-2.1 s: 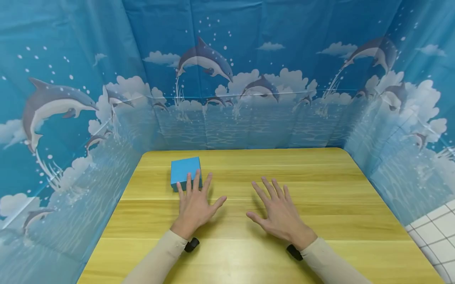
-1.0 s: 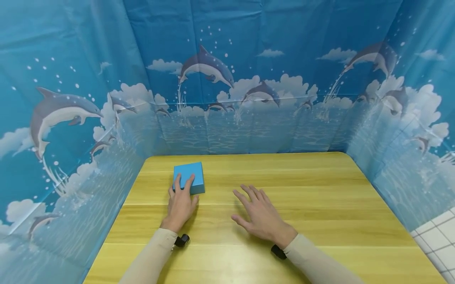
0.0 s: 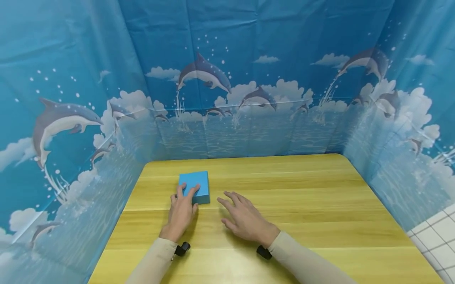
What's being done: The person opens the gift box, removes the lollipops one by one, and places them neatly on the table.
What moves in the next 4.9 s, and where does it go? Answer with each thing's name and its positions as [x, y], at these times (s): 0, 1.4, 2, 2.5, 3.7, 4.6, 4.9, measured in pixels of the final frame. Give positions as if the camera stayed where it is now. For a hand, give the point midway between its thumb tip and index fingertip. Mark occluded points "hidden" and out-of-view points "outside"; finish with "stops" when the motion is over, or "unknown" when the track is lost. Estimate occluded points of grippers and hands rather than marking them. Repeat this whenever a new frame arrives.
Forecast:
blue gift box lid: [194, 184] [213, 193] [227, 196] [236, 198] [245, 204] [247, 213] [248, 212]
blue gift box base: [200, 200] [214, 211] [229, 214] [239, 216] [248, 223] [253, 232] [250, 227]
left hand: [205, 194] [222, 205] [223, 202] [232, 204] [242, 209] [244, 217] [241, 212]
right hand: [226, 210] [229, 202] [244, 202] [251, 204] [262, 207] [265, 216] [265, 207]

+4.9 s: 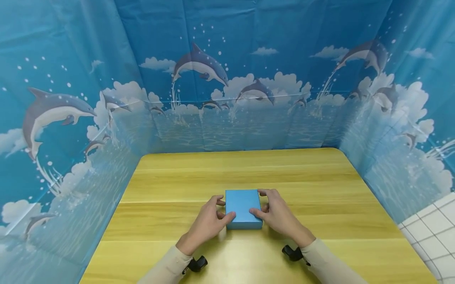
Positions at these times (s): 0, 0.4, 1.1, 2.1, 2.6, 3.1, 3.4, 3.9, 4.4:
blue gift box lid: [243, 206] [243, 206] [242, 202] [236, 189] [224, 181] [217, 177] [213, 177] [206, 180] [200, 183]
left hand: [237, 205] [238, 204] [237, 202] [230, 187] [218, 177] [212, 175] [208, 174] [203, 177] [196, 183]
right hand: [261, 201] [260, 201] [260, 199] [256, 183] [247, 177] [240, 176] [237, 178] [230, 182] [222, 187]

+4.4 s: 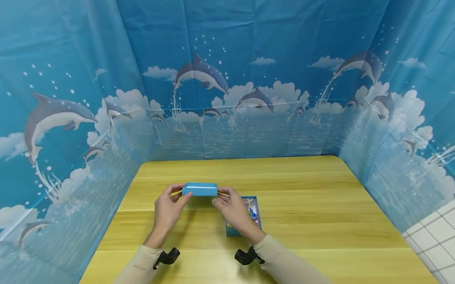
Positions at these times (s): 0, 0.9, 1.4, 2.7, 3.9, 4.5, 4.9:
blue gift box lid: [200, 189] [193, 194] stops
left hand: [195, 189] [189, 198] [190, 203] [212, 199] [241, 208] stops
right hand: [222, 194] [208, 202] [207, 207] [220, 202] [237, 208] [239, 216] [239, 217]

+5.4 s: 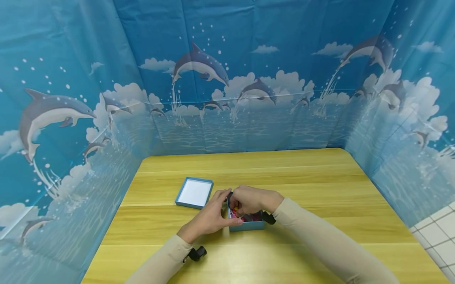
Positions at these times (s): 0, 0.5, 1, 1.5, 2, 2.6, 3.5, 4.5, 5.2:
yellow and red lollipop: [235, 210] [235, 209] [236, 209] [236, 208] [235, 202] [238, 190] [258, 186] [267, 193] [267, 194]
right hand: [242, 215] [242, 214] [243, 214] [243, 211] [241, 204] [243, 191] [262, 187] [271, 194] [271, 195]

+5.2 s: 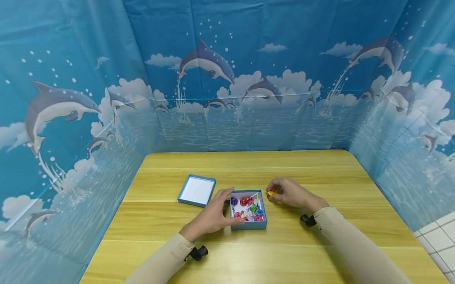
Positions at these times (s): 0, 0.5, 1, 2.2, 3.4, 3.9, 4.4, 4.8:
right hand: [275, 195] [275, 195] [276, 194] [268, 190] [244, 206] [241, 214] stops

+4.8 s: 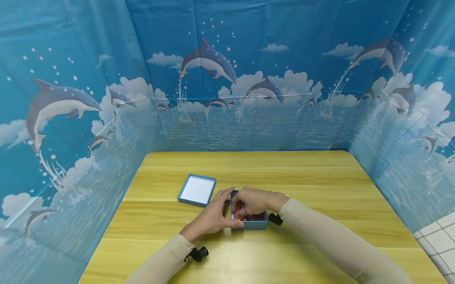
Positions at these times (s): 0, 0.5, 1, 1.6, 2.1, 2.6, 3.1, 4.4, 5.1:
pink lollipop: [237, 215] [238, 215] [239, 209] [244, 202] [250, 199] [259, 195] [266, 193] [274, 200] [273, 201]
right hand: [242, 217] [241, 216] [243, 210] [248, 204] [254, 201] [263, 196] [271, 195] [280, 200] [278, 201]

